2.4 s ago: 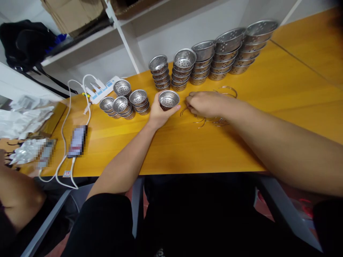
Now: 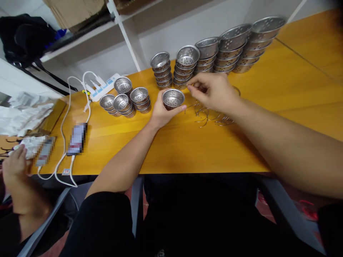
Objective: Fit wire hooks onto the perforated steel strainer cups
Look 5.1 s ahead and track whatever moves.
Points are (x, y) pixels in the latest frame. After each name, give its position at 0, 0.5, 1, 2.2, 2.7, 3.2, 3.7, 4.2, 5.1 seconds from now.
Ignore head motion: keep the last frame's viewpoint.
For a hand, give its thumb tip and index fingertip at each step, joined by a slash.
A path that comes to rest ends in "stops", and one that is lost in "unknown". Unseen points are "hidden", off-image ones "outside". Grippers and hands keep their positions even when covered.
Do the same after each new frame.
perforated steel strainer cup: (173, 99) (176, 101) (177, 101) (175, 102) (175, 102) (172, 100) (176, 99) (172, 99) (163, 102)
curved wire hook: (183, 85) (180, 89) (179, 91) (178, 95) (177, 95) (174, 92) hidden hidden hidden
left hand: (186, 108)/(172, 91) (190, 112)/(177, 91) (190, 112)/(177, 92) (186, 110)/(178, 93) (187, 109)/(177, 93) (183, 106)/(172, 91) (184, 105)/(169, 84) (202, 122)/(199, 124) (200, 119)/(194, 123)
right hand: (181, 91)/(184, 91) (180, 96)/(179, 95) (179, 97)/(178, 96) (175, 105)/(184, 100) (174, 106)/(181, 101) (181, 104)/(175, 101) (179, 107)/(177, 103) (177, 105)/(175, 103) (189, 78)/(192, 55)

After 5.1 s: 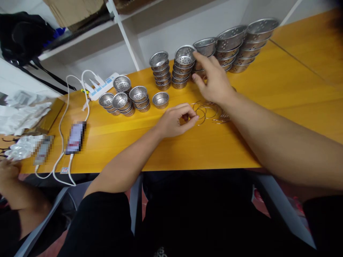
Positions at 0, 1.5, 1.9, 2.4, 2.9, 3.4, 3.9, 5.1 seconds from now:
perforated steel strainer cup: (185, 56) (191, 66) (192, 65) (194, 63) (193, 59) (180, 77) (187, 83) (183, 96)
stack of steel strainer cups: (181, 73) (180, 75) (180, 73) (181, 73) (178, 74) (173, 97) (186, 106) (210, 85)
left hand: (198, 118)/(192, 121) (196, 119)/(193, 123) (196, 120)/(192, 124) (196, 120)/(192, 123) (185, 99)/(168, 75) (184, 100)/(171, 77) (195, 118)/(187, 93) (191, 110)/(183, 92)
right hand: (187, 78)/(190, 55) (185, 87)/(181, 75) (183, 87)/(181, 76) (184, 79)/(183, 72) (186, 81)/(187, 77) (181, 93)/(183, 92) (185, 92)/(193, 88) (199, 96)/(200, 78)

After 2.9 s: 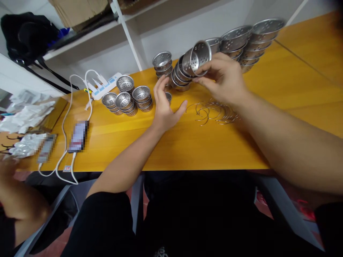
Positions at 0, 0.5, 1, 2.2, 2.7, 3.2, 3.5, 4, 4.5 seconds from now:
perforated steel strainer cup: (197, 59) (184, 77) (190, 83) (186, 96) (183, 100) (190, 99) (190, 106) (189, 106) (190, 111)
stack of steel strainer cups: (181, 74) (176, 97) (190, 106) (214, 85) (236, 78) (260, 72) (274, 67) stops
curved wire hook: hidden hidden hidden hidden hidden hidden (214, 105) (208, 106) (207, 95)
left hand: (188, 100)/(171, 75) (187, 100)/(174, 77) (197, 118)/(190, 93) (194, 110)/(186, 92) (186, 113)/(188, 103) (193, 110)/(186, 104) (193, 113)/(184, 88) (195, 117)/(187, 94) (198, 122)/(191, 100)
right hand: (190, 81)/(190, 77) (185, 93)/(186, 92) (188, 92)/(196, 88) (202, 96)/(203, 78) unknown

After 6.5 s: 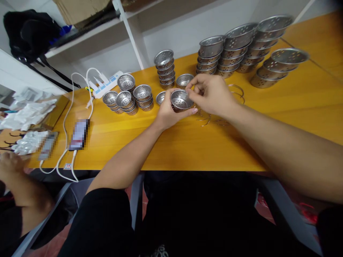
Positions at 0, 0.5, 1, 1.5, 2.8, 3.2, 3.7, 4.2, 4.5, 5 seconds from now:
perforated steel strainer cup: (182, 101) (180, 101) (179, 101) (180, 101) (176, 84) (168, 91) (165, 94) (157, 94) stops
perforated steel strainer cup: (184, 81) (184, 81) (184, 81) (184, 81) (184, 81) (184, 81) (184, 81) (184, 81) (183, 83) (187, 88)
left hand: (197, 108)/(182, 90) (192, 112)/(182, 92) (191, 109)/(181, 90) (193, 109)/(182, 92) (201, 123)/(196, 122) (199, 122)/(195, 121) (200, 121)/(195, 121) (199, 121)/(195, 121) (196, 116)/(194, 115) (191, 110)/(185, 100)
right hand: (182, 94)/(185, 94) (183, 107)/(190, 99) (180, 107)/(188, 101) (180, 107)/(187, 100) (177, 94)/(180, 90) (173, 97)/(171, 93) (173, 98)/(169, 93) (173, 101)/(167, 97) (185, 89)/(179, 81) (190, 91)/(185, 90)

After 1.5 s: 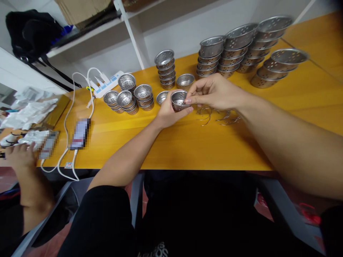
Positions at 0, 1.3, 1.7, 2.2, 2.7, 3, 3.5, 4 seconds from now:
perforated steel strainer cup: (180, 100) (176, 83) (168, 90) (165, 94) (158, 93) stops
perforated steel strainer cup: (185, 81) (185, 81) (185, 81) (185, 81) (185, 81) (183, 83) (187, 87) (184, 102)
left hand: (194, 108)/(182, 92) (201, 123)/(196, 121) (199, 121)/(196, 120) (200, 121)/(195, 120) (199, 120)/(195, 121) (196, 116)/(194, 115) (191, 109)/(186, 99) (190, 111)/(179, 87)
right hand: (181, 106)/(187, 100) (177, 94)/(180, 90) (173, 97)/(172, 92) (174, 97)/(169, 93) (173, 101)/(168, 96) (185, 89)/(179, 81) (190, 91)/(186, 90) (207, 103)/(202, 95)

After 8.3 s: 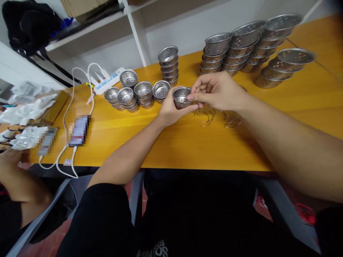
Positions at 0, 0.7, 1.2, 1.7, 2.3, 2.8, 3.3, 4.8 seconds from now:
perforated steel strainer cup: (182, 97) (183, 98) (182, 97) (180, 96) (178, 80) (161, 86) stops
left hand: (199, 107)/(185, 89) (198, 106)/(186, 89) (196, 105)/(184, 87) (195, 102)/(181, 84) (200, 116)/(197, 109) stops
right hand: (180, 103)/(191, 97) (180, 105)/(191, 100) (184, 97)/(188, 87) (183, 107)/(182, 105) (179, 92)/(178, 87) (162, 94)/(164, 93) (160, 94)/(162, 91) (254, 78)/(288, 67)

